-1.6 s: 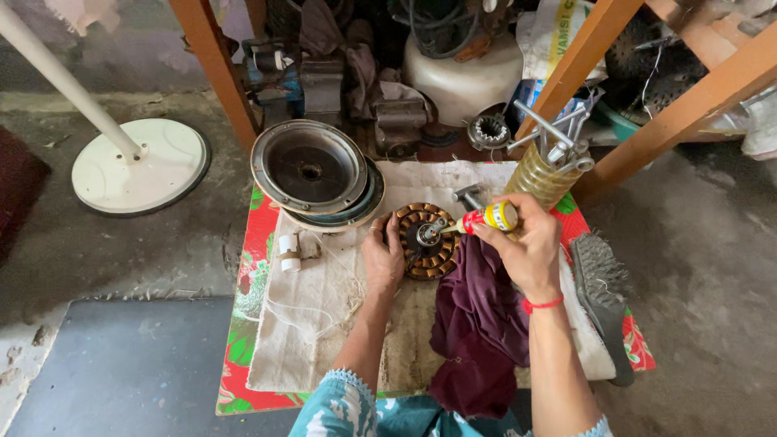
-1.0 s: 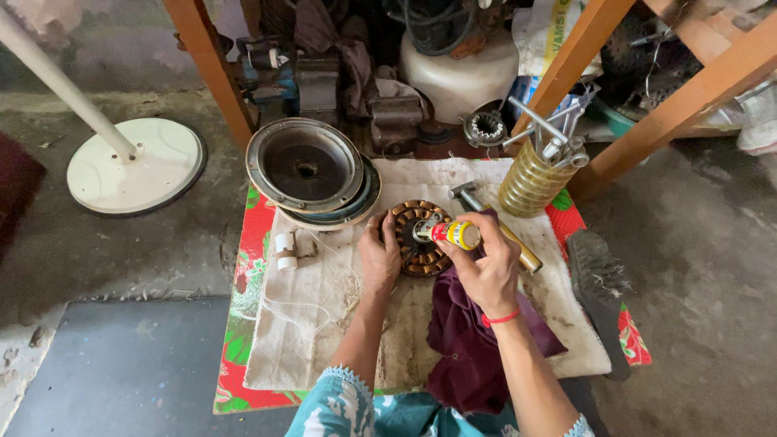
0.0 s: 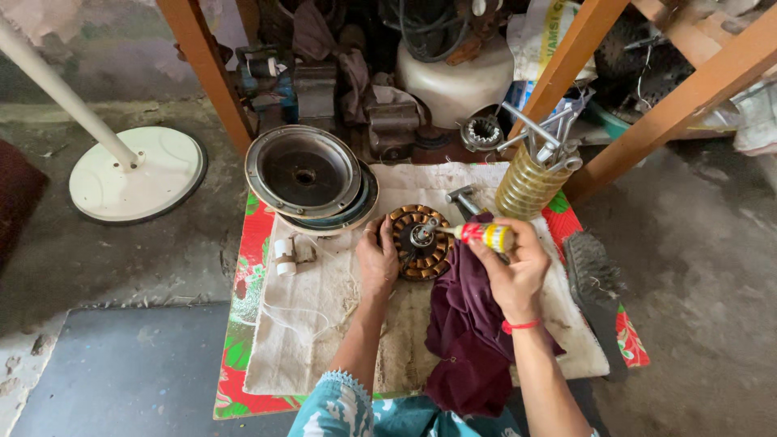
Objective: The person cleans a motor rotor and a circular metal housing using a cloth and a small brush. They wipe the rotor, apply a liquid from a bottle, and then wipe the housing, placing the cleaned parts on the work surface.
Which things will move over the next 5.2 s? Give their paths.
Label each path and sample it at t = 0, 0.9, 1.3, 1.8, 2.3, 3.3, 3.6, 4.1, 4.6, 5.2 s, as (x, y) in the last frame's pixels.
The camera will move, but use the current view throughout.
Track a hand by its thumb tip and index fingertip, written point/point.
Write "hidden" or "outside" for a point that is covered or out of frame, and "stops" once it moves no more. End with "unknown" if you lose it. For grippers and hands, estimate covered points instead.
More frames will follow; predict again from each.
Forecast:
small red and yellow squeeze bottle: (482, 234) (528, 221) (523, 221) stops
right hand: (478, 240)/(497, 222) (514, 232)/(522, 216) (492, 245)/(501, 221) (430, 254)/(433, 223) (440, 253)/(440, 234) (442, 250)/(434, 232) (444, 248)/(440, 228) (440, 249)/(434, 228) (443, 252)/(435, 225) (450, 254)/(435, 248)

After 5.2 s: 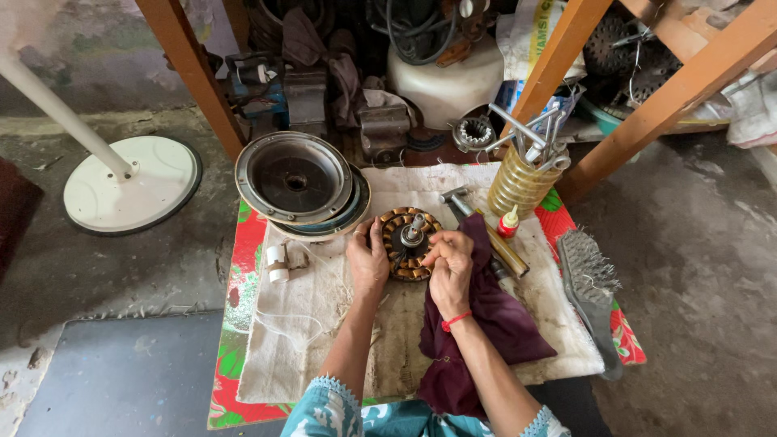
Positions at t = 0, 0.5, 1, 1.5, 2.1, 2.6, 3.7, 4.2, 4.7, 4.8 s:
copper-wound motor rotor: (408, 243) (411, 243) (411, 242) (412, 241) (422, 244) (426, 241) (441, 180) (442, 182) (431, 188) (434, 188)
left hand: (375, 222)/(377, 219) (375, 223)/(376, 220) (376, 222)/(377, 223) (376, 225)/(376, 222) (376, 225)/(376, 224) (398, 227)/(392, 223) (415, 194)/(402, 199) (389, 260)/(374, 243) (395, 280)/(398, 272) (392, 279)/(396, 267)
right hand: (441, 258)/(427, 252) (445, 257)/(432, 253) (446, 253)/(433, 252) (431, 259)/(435, 228) (450, 256)/(448, 245) (447, 248)/(453, 235) (451, 247)/(460, 228) (448, 248)/(458, 227) stops

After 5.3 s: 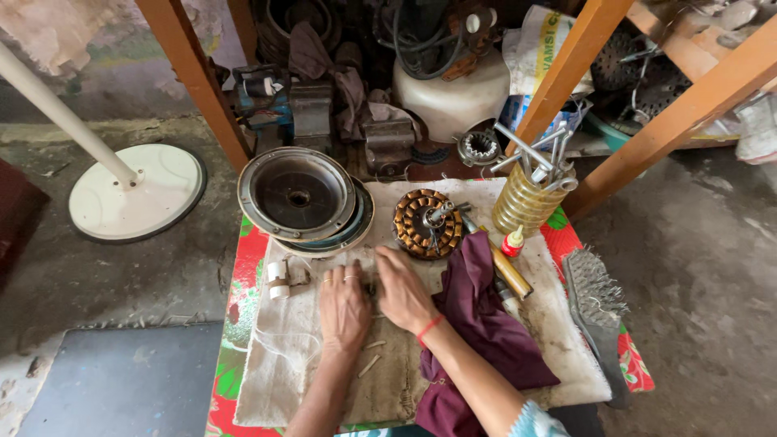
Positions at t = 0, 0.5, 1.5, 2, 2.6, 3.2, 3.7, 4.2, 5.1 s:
circular metal motor housing cover: (296, 194) (296, 194) (309, 198) (378, 206) (383, 222) (384, 242) (393, 262) stops
maroon cloth: (480, 334) (480, 334) (480, 334) (480, 334) (480, 334) (480, 334) (473, 358) stops
left hand: (358, 280)/(354, 259) (291, 219)/(238, 231) (299, 215)/(278, 204) (352, 255)/(330, 222) (368, 270)/(344, 229) (358, 283)/(346, 244) (352, 275)/(346, 243) (366, 286)/(365, 250) (368, 269)/(364, 246)
right hand: (383, 279)/(378, 252) (381, 265)/(372, 254) (338, 293)/(326, 264) (381, 300)/(376, 270) (363, 308)/(368, 290) (424, 324)/(417, 310) (460, 281)/(481, 251) (492, 289)/(496, 262) (400, 320)/(394, 298)

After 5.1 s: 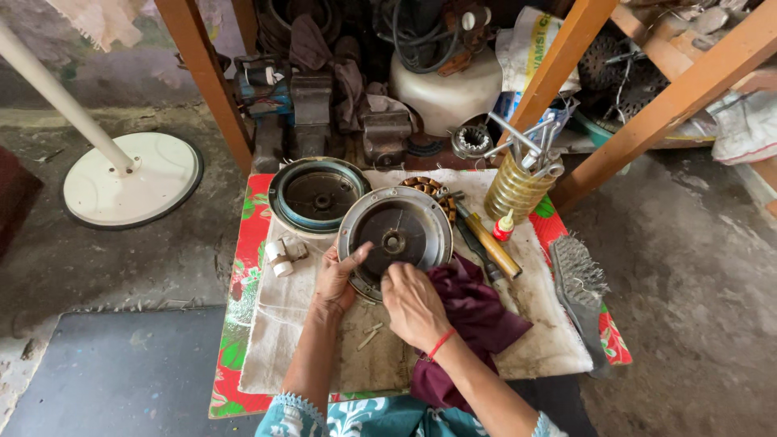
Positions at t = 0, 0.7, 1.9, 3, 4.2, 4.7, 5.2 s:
maroon cloth: (465, 319) (453, 308) (460, 316) (455, 336) (450, 328) (443, 318) (453, 324)
left hand: (366, 251)/(362, 230) (331, 234)/(357, 233) (337, 235)/(357, 229) (344, 238)/(361, 232) (335, 236)/(360, 231) stops
right hand: (397, 297)/(391, 278) (365, 276)/(351, 241) (389, 296)/(380, 293) (436, 274)/(450, 257) (379, 320)/(370, 304) (372, 248)/(354, 234) (490, 240)/(484, 223)

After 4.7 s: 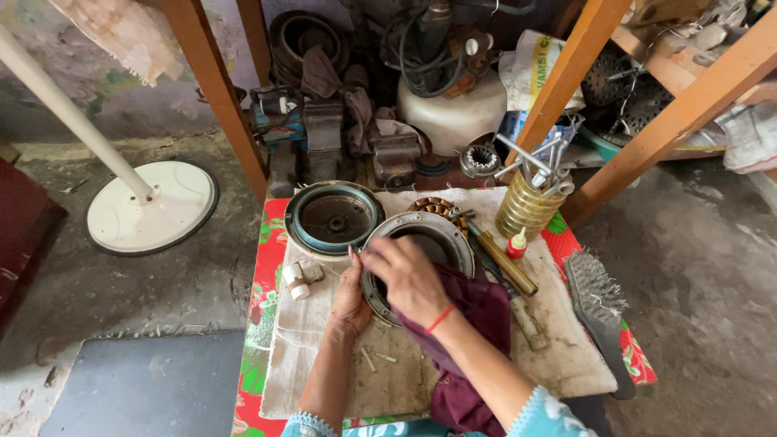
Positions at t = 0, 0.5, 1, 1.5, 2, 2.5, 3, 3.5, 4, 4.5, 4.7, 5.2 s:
circular metal motor housing cover: (418, 267) (417, 269) (422, 273) (418, 270) (404, 268) (398, 267) stops
maroon cloth: (467, 334) (473, 342) (477, 356) (478, 364) (478, 352) (468, 352) (454, 335) (456, 325) (468, 335) (453, 343) (454, 337) (455, 333)
left hand: (352, 253)/(376, 250) (352, 254)/(375, 250) (353, 257)/(365, 242) (380, 260)/(384, 239) (345, 259)/(357, 247) (354, 260)/(361, 246) (371, 270)/(369, 258) stops
right hand: (389, 266)/(371, 252) (504, 258)/(497, 241) (463, 287)/(470, 278) (485, 292)/(468, 267) (492, 286)/(502, 264) (428, 315)/(464, 275) (414, 254)/(427, 232) (399, 272)/(393, 251) (412, 300)/(401, 282) (435, 260)/(430, 245) (401, 272)/(392, 255) (394, 263)/(404, 259)

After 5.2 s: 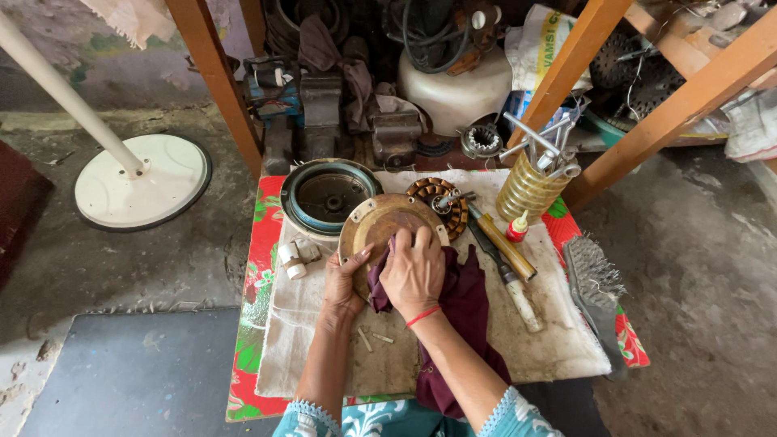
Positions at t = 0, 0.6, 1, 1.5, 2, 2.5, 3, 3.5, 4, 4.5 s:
maroon cloth: (455, 319) (454, 325) (450, 320) (457, 326) (452, 319) (458, 324) (461, 325) (438, 304) (454, 314) (479, 320)
left hand: (368, 253)/(366, 238) (369, 254)/(369, 240) (370, 253)/(369, 238) (366, 252)/(366, 239) (365, 251)/(365, 238) (363, 251)/(364, 239) (332, 235)/(362, 228) (332, 237)/(360, 225) (316, 240)/(353, 233) (340, 235)/(361, 226)
right hand: (393, 248)/(404, 243) (421, 268)/(421, 246) (443, 234)/(448, 219) (388, 270)/(384, 244) (391, 237)/(404, 232) (399, 262)/(413, 259) (408, 301)/(418, 296) (356, 214)/(375, 208) (361, 294)/(356, 258) (435, 323)/(424, 310)

